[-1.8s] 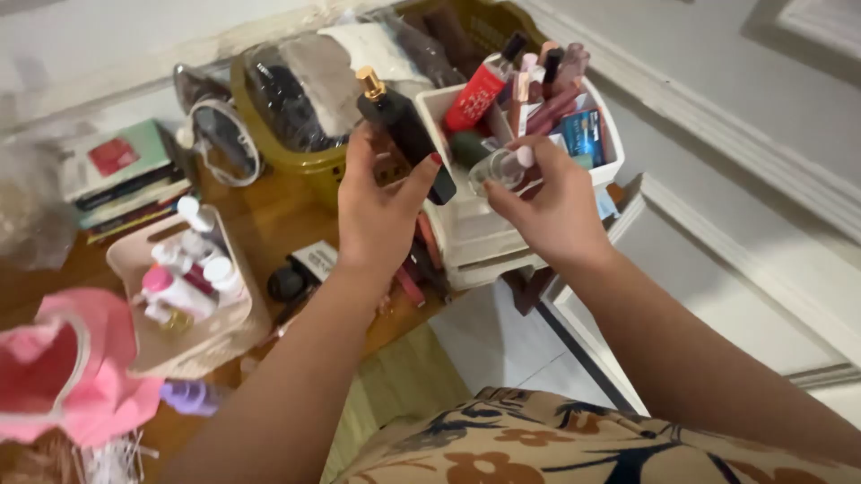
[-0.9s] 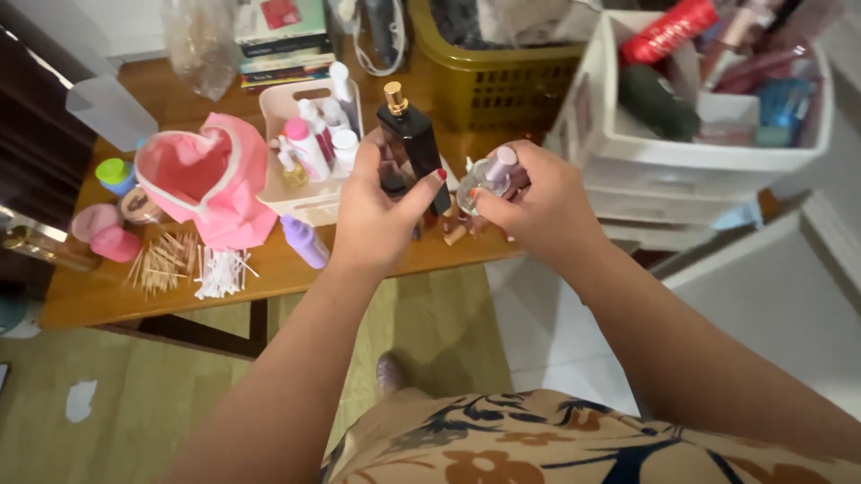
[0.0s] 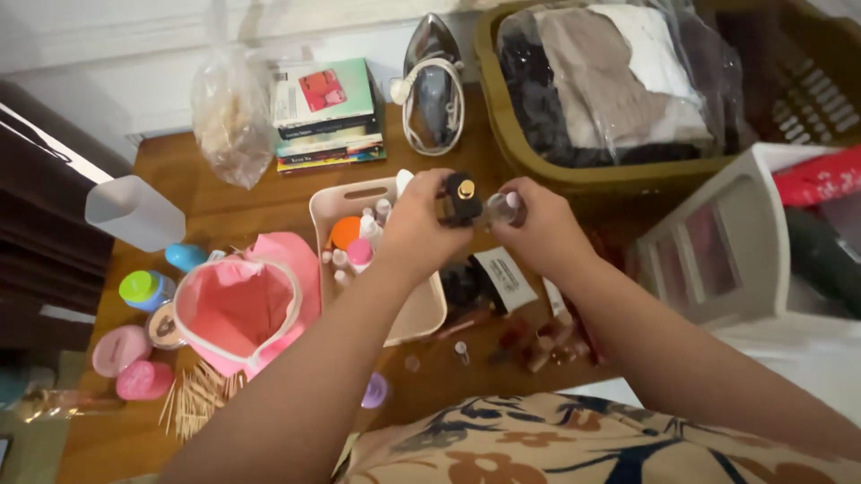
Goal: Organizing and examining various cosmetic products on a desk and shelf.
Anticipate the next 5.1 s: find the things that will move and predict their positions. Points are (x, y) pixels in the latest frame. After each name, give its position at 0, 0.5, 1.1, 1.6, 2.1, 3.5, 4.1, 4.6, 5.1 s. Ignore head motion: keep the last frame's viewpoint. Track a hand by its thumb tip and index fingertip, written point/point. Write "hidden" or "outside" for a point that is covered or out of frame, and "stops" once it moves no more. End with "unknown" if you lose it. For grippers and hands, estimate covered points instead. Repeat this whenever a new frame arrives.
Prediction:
small clear bottle: (500, 210) (488, 198) (488, 215) stops
dark green bottle: (823, 255) (823, 255) (823, 255) (823, 255) (823, 255) (603, 206) (533, 236) stops
left hand: (468, 225)/(454, 178) (462, 205)/(449, 168) (459, 218)/(446, 183) (494, 208)/(453, 142) (684, 279)/(684, 215) (533, 275)/(504, 241) (469, 269)/(451, 239) (537, 227)/(524, 193) (772, 280)/(803, 222)
right hand: (495, 224)/(504, 194) (482, 209)/(484, 193) (489, 229)/(488, 200) (522, 250)/(536, 210) (805, 268)/(822, 261) (607, 224)/(624, 194) (528, 238)/(544, 212) (565, 237)/(585, 208) outside

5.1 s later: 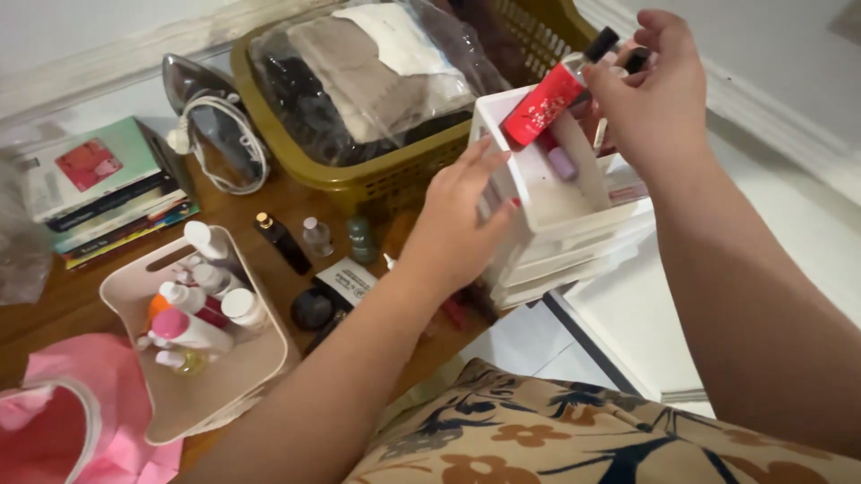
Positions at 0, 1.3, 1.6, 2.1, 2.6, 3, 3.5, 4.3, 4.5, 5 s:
red spray bottle with black cap: (549, 100) (394, 107) (261, 247) (266, 273) (271, 270) stops
slim peach tube with gold cap: (603, 107) (603, 107) (603, 107) (603, 107) (603, 107) (603, 107) (603, 107) (603, 107) (616, 96) (634, 75)
left hand: (507, 209)/(506, 154) (344, 265)/(309, 232) (233, 315)/(194, 290) (171, 336)/(146, 308) (176, 328)/(155, 300) (172, 283)/(148, 258) (418, 180)/(410, 148) (526, 196)/(500, 144) (526, 203)/(499, 155) (502, 214)/(472, 177)
right hand: (601, 65)/(640, 21) (396, 80)/(398, 70) (247, 256)/(248, 227) (245, 294)/(252, 269) (257, 288)/(257, 259) (268, 261)/(269, 229) (511, 105)/(526, 78) (597, 107)/(610, 81) (602, 113)/(619, 88) (665, 46)/(689, 30)

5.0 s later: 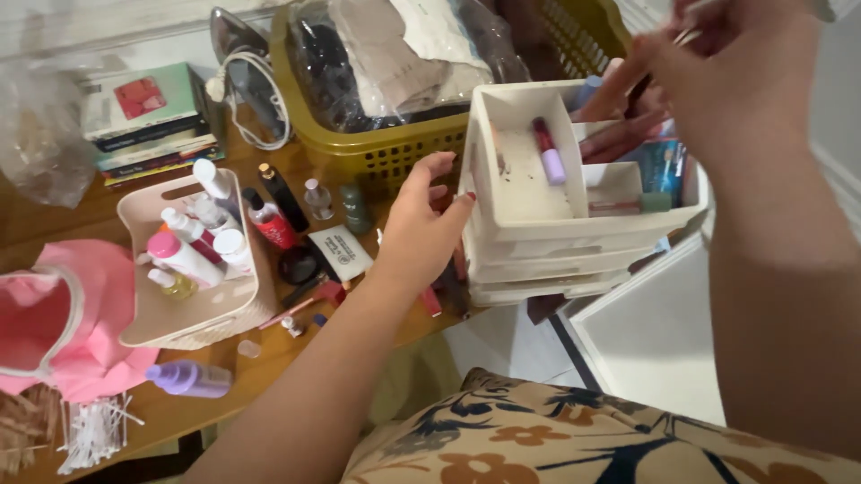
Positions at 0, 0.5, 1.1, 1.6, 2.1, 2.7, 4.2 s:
slim peach tube with gold cap: (627, 78) (344, 168) (279, 209) (292, 216) stops
left hand: (469, 197)/(452, 157) (292, 227)/(275, 198) (179, 253)/(169, 230) (171, 244)/(171, 223) (196, 221)/(190, 201) (401, 178)/(400, 157) (273, 237)/(249, 213)
right hand: (653, 47)/(679, 33) (345, 140)/(346, 123) (276, 202)/(277, 192) (287, 215)/(290, 198) (279, 209)/(285, 191) (475, 114)/(488, 92) (323, 157)/(317, 136)

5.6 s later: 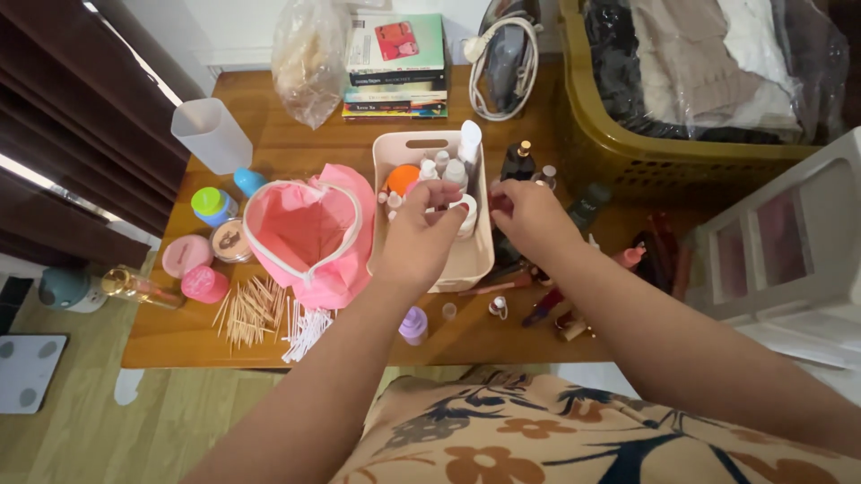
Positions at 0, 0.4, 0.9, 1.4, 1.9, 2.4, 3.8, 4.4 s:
small pink lip gloss tube: (495, 206) (501, 199) (536, 203) (574, 208) (574, 208) (574, 208) hidden hidden
square lip tint with peach cap: hidden hidden hidden hidden hidden outside (542, 166) (657, 192)
left hand: (462, 210)/(458, 190) (476, 203)/(470, 181) (707, 191)/(712, 168) outside outside outside/(855, 163) (445, 224)/(442, 206) (485, 246)/(487, 227)
right hand: (494, 214)/(495, 196) (506, 210)/(503, 189) (810, 160)/(825, 143) outside outside outside (573, 179)/(532, 170) (683, 213)/(643, 195)

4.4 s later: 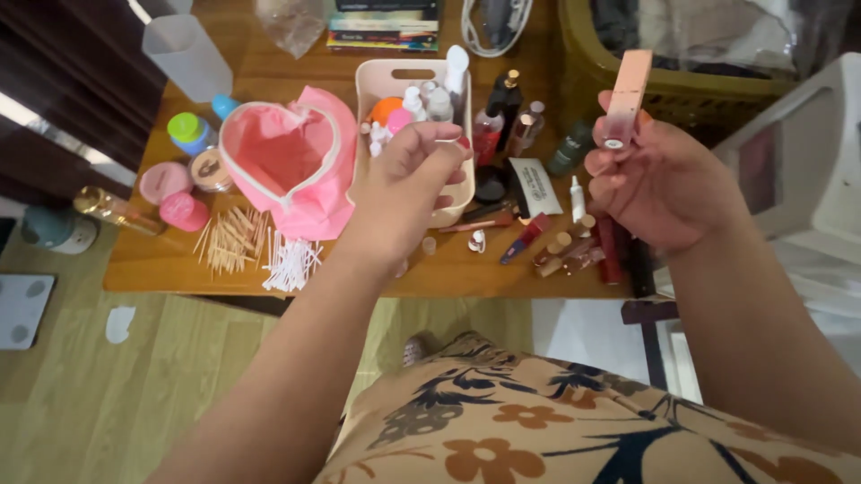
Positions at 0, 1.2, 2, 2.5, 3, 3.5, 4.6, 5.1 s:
square lip tint with peach cap: (626, 100) outside outside (621, 40) outside outside outside outside
left hand: (455, 149)/(459, 137) (516, 113)/(523, 103) (532, 111)/(540, 104) (523, 100)/(532, 92) (533, 64)/(545, 57) outside outside (606, 43)/outside
right hand: (648, 121)/(612, 104) outside (702, 8)/(646, 1) (644, 52)/(610, 51) (675, 1)/outside outside outside outside

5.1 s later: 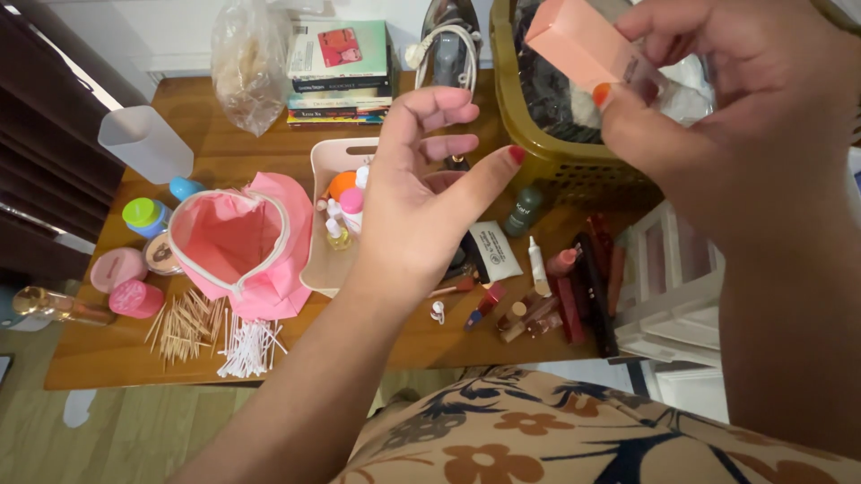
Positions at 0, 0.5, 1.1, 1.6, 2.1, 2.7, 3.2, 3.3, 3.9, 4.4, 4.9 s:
square lip tint with peach cap: (592, 51) (603, 47) (623, 38) (625, 42) (630, 44) (628, 50) (605, 49) (589, 52) (437, 69) (340, 103) (286, 439)
left hand: (510, 167)/(463, 101) (515, 162)/(477, 100) (523, 156)/(484, 99) (530, 159)/(495, 107) (536, 164)/(502, 109) (535, 173)/(502, 118) (516, 168)/(489, 119) (500, 166)/(476, 118) (336, 159)/(322, 118) (216, 229)/(199, 183) outside
right hand: (634, 100)/(651, 98) (625, 78)/(640, 69) (665, 84)/(664, 67) (673, 89)/(667, 64) (676, 95)/(671, 68) (671, 98)/(664, 69) (643, 99)/(639, 69) (631, 105)/(627, 67) (474, 112)/(463, 77) (378, 141)/(364, 106) (324, 455)/(308, 430)

